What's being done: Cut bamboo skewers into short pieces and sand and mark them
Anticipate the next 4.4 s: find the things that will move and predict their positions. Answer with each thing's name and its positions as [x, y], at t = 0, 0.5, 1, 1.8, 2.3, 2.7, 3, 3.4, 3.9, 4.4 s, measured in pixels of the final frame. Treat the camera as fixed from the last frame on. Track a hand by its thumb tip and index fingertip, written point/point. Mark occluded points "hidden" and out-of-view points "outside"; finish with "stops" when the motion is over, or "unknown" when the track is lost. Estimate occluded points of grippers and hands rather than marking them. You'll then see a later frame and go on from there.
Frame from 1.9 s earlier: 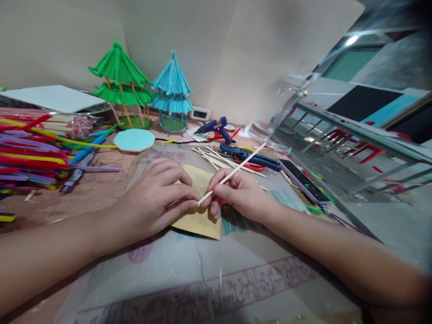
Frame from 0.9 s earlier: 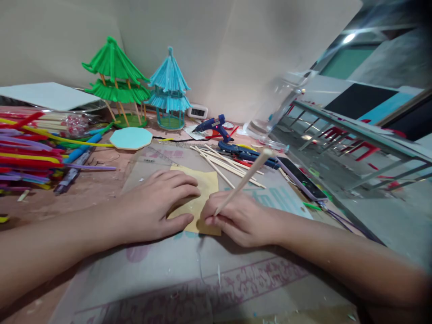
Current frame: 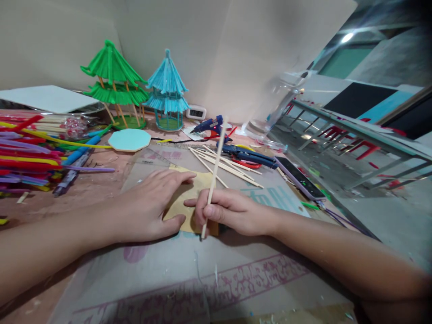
short bamboo skewer: [214, 180] [230, 162] [227, 168] [242, 188] [226, 164] [237, 203] [235, 182] [230, 157] [223, 166] [225, 169]
left hand: [182, 214]/[195, 180] [180, 216]/[194, 185] [187, 221]/[200, 196] stops
right hand: [206, 207]/[206, 221] [226, 190]/[229, 206] [205, 207]/[210, 217] [209, 211]/[207, 219] [211, 196]/[207, 205] [208, 211]/[208, 220] [210, 206]/[208, 216] [219, 163]/[220, 173] [216, 167]/[216, 177] [215, 176]/[213, 182]

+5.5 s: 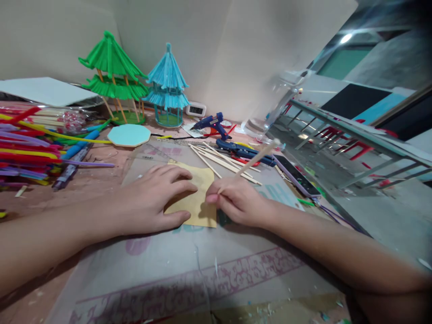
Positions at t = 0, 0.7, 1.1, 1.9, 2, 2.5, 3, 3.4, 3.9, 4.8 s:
short bamboo skewer: [245, 168] [240, 181] [238, 149] [229, 158] [234, 156] [236, 155] [233, 166] [230, 159] [241, 185] [235, 154]
right hand: [208, 197]/[209, 206] [207, 202]/[208, 212] [220, 159]/[220, 178] [224, 156]/[221, 173] [224, 158]/[219, 175] [220, 163]/[218, 180] [202, 202]/[204, 211] [208, 191]/[207, 199] [209, 199]/[208, 208] [210, 179]/[214, 187]

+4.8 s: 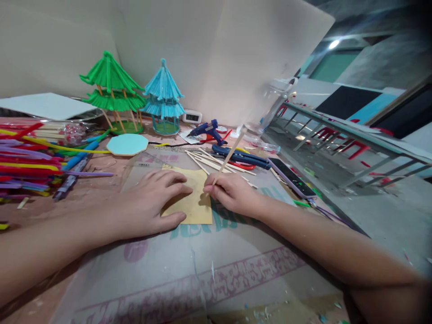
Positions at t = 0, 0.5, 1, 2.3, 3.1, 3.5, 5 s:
short bamboo skewer: [227, 159] [223, 160] [225, 163] [227, 155] [214, 168] [218, 184] [220, 167]
left hand: [184, 213]/[191, 193] [183, 212]/[191, 192] [190, 204]/[189, 199] [187, 208]/[192, 196] [187, 215]/[191, 200] stops
right hand: [204, 184]/[208, 191] [216, 157]/[214, 175] [202, 178]/[207, 186] [211, 169]/[212, 181] [201, 199]/[202, 206] [203, 201]/[202, 207] [204, 192]/[205, 199]

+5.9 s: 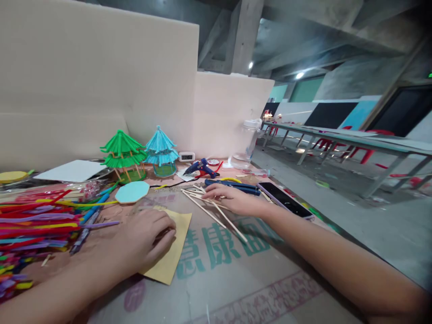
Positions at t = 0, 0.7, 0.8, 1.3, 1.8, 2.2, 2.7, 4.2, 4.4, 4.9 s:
short bamboo skewer: [220, 215] [230, 224] [230, 224] [230, 224] [230, 224] [230, 224] [201, 209] [211, 227] stops
yellow sandpaper sheet: [165, 243] [164, 242] [160, 230] [151, 201] [123, 187] [105, 179] [85, 169] stops
clear plastic ruler: [157, 203] [157, 203] [157, 203] [157, 203] [157, 203] [157, 203] [151, 207] [154, 207] [155, 207] [168, 221]
left hand: [173, 232]/[171, 236] [159, 260]/[167, 219] [149, 254]/[165, 221] [136, 219]/[145, 193] unknown

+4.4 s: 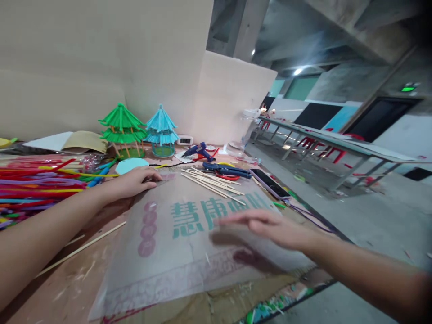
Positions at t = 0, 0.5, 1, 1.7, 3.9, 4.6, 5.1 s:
short bamboo skewer: [223, 193] [223, 193] [196, 183] [191, 201] stops
translucent purple pen: hidden hidden hidden hidden [196, 171] [221, 166] [222, 166]
clear plastic ruler: [159, 183] [173, 194] [190, 215] [191, 216] [192, 208] stops
left hand: [158, 185]/[161, 183] [173, 197]/[178, 194] [189, 226]/[196, 219] [186, 212]/[188, 207] [178, 177]/[176, 189] [176, 238]/[193, 227] [175, 238]/[192, 227]
right hand: [241, 247]/[216, 240] [217, 227]/[203, 230] [210, 188]/[208, 191] [227, 155]/[228, 159] [193, 170]/[183, 174] [232, 132]/[232, 159] [232, 133]/[235, 158]

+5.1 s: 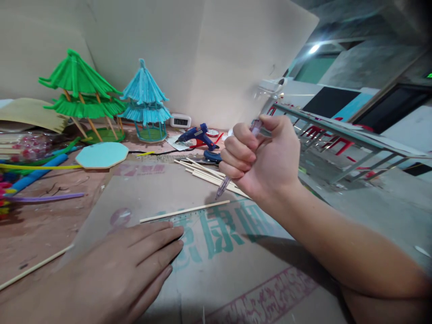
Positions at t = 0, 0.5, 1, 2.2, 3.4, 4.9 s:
translucent purple pen: [238, 160] [220, 185] [199, 194] hidden [212, 184] hidden
left hand: [154, 268]/[182, 251] [177, 243]/[186, 233] [179, 248]/[177, 244] [170, 276]/[180, 255] [149, 254]/[176, 234] [161, 248]/[178, 229]
right hand: [267, 91]/[263, 146] [244, 110]/[245, 171] [215, 126]/[220, 180] unknown

